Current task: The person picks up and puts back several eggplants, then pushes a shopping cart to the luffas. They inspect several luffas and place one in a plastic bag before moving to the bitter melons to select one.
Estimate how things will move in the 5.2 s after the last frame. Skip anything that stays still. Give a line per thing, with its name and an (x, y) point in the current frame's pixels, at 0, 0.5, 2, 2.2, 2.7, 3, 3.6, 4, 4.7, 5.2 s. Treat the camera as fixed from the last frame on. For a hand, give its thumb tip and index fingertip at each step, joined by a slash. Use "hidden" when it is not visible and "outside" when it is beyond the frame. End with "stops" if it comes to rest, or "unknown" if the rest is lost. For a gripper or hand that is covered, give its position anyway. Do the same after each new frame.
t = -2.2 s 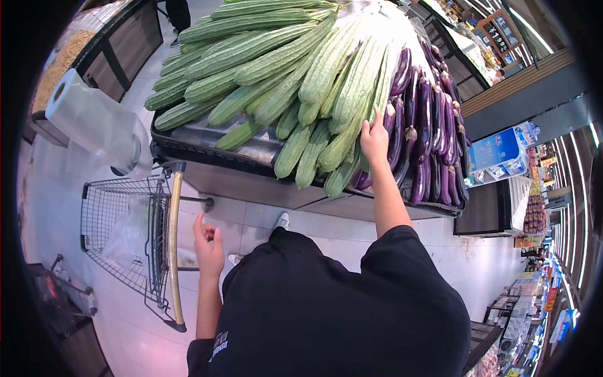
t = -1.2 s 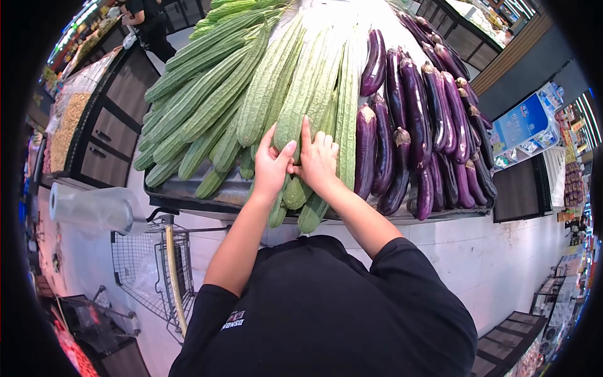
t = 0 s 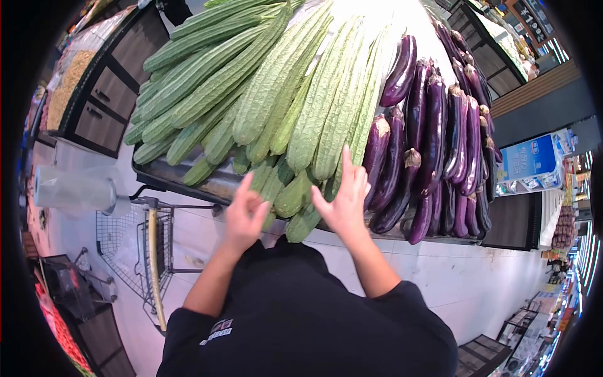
wire shopping cart: (135, 254) (134, 257) (122, 234) (118, 228) (108, 206) (103, 196) (110, 172) (116, 157) (126, 141) (130, 126)
left hand: (265, 205)/(247, 173) (155, 277)/(150, 274) (114, 306)/(116, 309) (108, 298)/(111, 302) (88, 267)/(89, 271) (81, 252)/(82, 256) (77, 223)/(77, 227) (77, 205)/(76, 208) (83, 178)/(83, 180) (84, 163)/(85, 164)
right hand: (315, 191)/(349, 147) (214, 245)/(198, 227) (144, 262)/(136, 243) (138, 267)/(130, 248) (124, 250)/(121, 235) (118, 242)/(120, 226) (117, 226)/(119, 217) (113, 208)/(116, 200) (111, 180)/(113, 174) (113, 159)/(114, 155)

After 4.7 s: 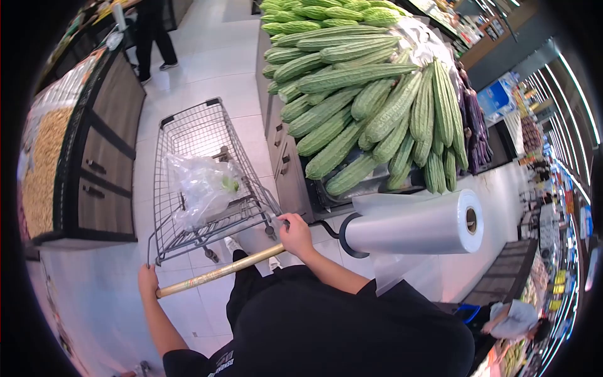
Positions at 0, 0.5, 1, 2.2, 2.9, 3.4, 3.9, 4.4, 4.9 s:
wire shopping cart: (205, 188) (201, 168) (195, 164) (195, 137) (199, 120) (196, 105) (201, 96) (210, 88) (216, 80)
left hand: (151, 265)/(149, 268) (141, 242)/(142, 245) (132, 227)/(133, 228) (126, 190)/(130, 187) (128, 169)/(132, 167) (132, 140)/(136, 140) (142, 115)/(145, 117) (151, 103)/(151, 106) (159, 93)/(161, 95)
right hand: (284, 226)/(281, 219) (269, 200)/(266, 194) (258, 191)/(257, 187) (251, 152)/(247, 148) (247, 128)/(244, 125) (241, 108)/(239, 104) (243, 90)/(241, 88) (245, 80)/(243, 78) (249, 71)/(247, 71)

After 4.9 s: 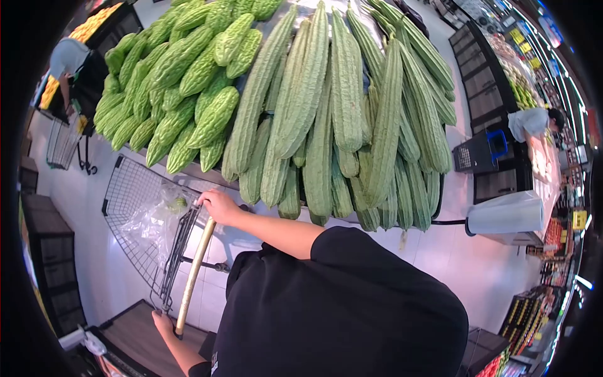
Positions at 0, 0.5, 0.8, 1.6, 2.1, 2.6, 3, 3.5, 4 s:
long green ridged luffa: (386, 127) (386, 127) (386, 127) (396, 111) (431, 159) (435, 166) (431, 150) (421, 122) (370, 95)
left hand: (163, 314)/(163, 310) (190, 216)/(187, 205) (208, 202)/(210, 195) (315, 173)/(319, 161) (332, 171)/(338, 162) (325, 156)/(324, 143) (329, 138)/(329, 124) (362, 149)/(350, 108) (357, 142)/(336, 109)
right hand: (204, 203)/(200, 204) (227, 216)/(218, 204) (363, 170)/(383, 149) (385, 168)/(417, 137) (445, 194)/(425, 163) (449, 195)/(419, 167) (436, 181)/(427, 148) (417, 158)/(444, 124) (372, 140)/(398, 103)

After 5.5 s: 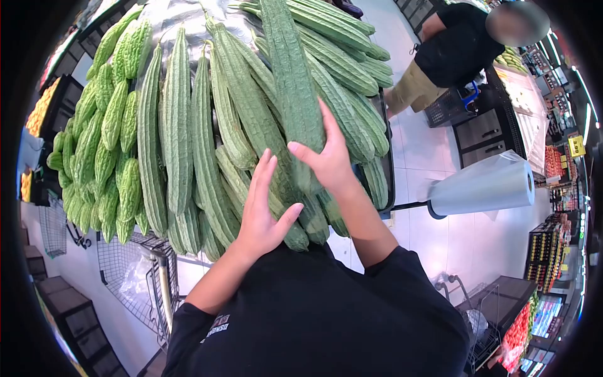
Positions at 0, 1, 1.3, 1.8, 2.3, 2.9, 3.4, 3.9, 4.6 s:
tapered green ridged luffa: (177, 124) (177, 124) (177, 124) (166, 122) (157, 133) (149, 113) (154, 115) (156, 110) (157, 107)
left hand: (299, 206)/(273, 157) (266, 201)/(255, 172) (189, 180)/(163, 157) (180, 186)/(156, 162) (164, 193)/(150, 170) (153, 174)/(133, 145) (162, 171)/(140, 143) stops
right hand: (289, 147)/(316, 96) (291, 109)/(300, 75) (293, 129)/(299, 98) (211, 204)/(204, 183) (153, 156)/(172, 138) (142, 143)/(156, 119) (195, 180)/(193, 150) (195, 176)/(195, 139) (193, 147)/(196, 118)

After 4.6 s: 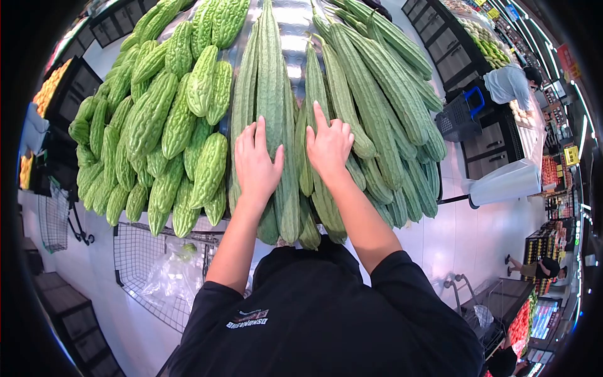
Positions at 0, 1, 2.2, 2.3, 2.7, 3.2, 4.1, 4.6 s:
wire shopping cart: (168, 273) (168, 273) (168, 273) (168, 273) (172, 283) (178, 293) (178, 301) (164, 291)
tapered green ridged luffa: (269, 83) (270, 84) (262, 98) (262, 98) (262, 98) (262, 98) hidden hidden
slender green ridged luffa: (319, 132) (310, 124) (309, 122) (309, 122) (309, 122) (309, 122) hidden hidden
left hand: (278, 147)/(260, 118) (278, 147)/(260, 117) (223, 226)/(199, 217) (211, 251)/(189, 248) (220, 286)/(209, 282) (243, 288)/(236, 290) (212, 362)/(213, 362) (183, 371)/(184, 370)
right hand: (309, 132)/(318, 104) (296, 94)/(311, 72) (385, 217)/(397, 195) (386, 221)/(398, 198) (399, 238)/(406, 221) (366, 269)/(368, 261) (222, 318)/(218, 311) (201, 306)/(198, 299)

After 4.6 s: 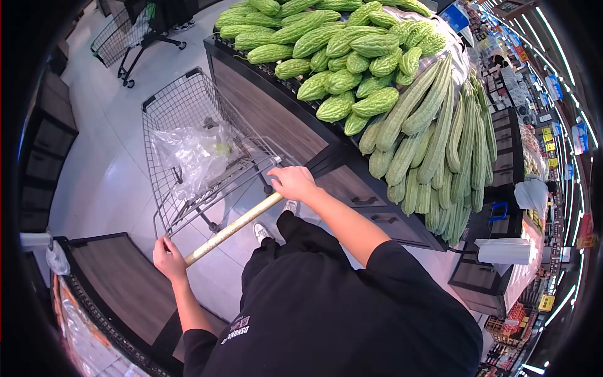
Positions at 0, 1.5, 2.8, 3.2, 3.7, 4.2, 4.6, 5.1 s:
wire shopping cart: (203, 158) (203, 126) (189, 110) (185, 111) (183, 100) (176, 73) (179, 61) (179, 61)
clear plastic bag: (194, 156) (194, 156) (185, 128) (186, 127) (177, 100) (170, 64) (177, 60) (175, 65)
bumpy green bitter melon: (222, 149) (222, 149) (222, 149) (222, 149) (200, 127) (184, 110) (182, 114) (188, 127)
left hand: (166, 238)/(167, 238) (168, 209)/(169, 214) (187, 139)/(187, 142) (214, 118)/(209, 122) (175, 94)/(177, 104) (156, 63)/(161, 68) (148, 54)/(154, 59) (150, 47)/(158, 53)
right hand: (274, 182)/(271, 176) (271, 159)/(264, 146) (262, 125)/(259, 121) (258, 125)/(257, 121) (251, 111)/(253, 111) (228, 84)/(222, 72) (187, 72)/(179, 68) (172, 95)/(190, 78)

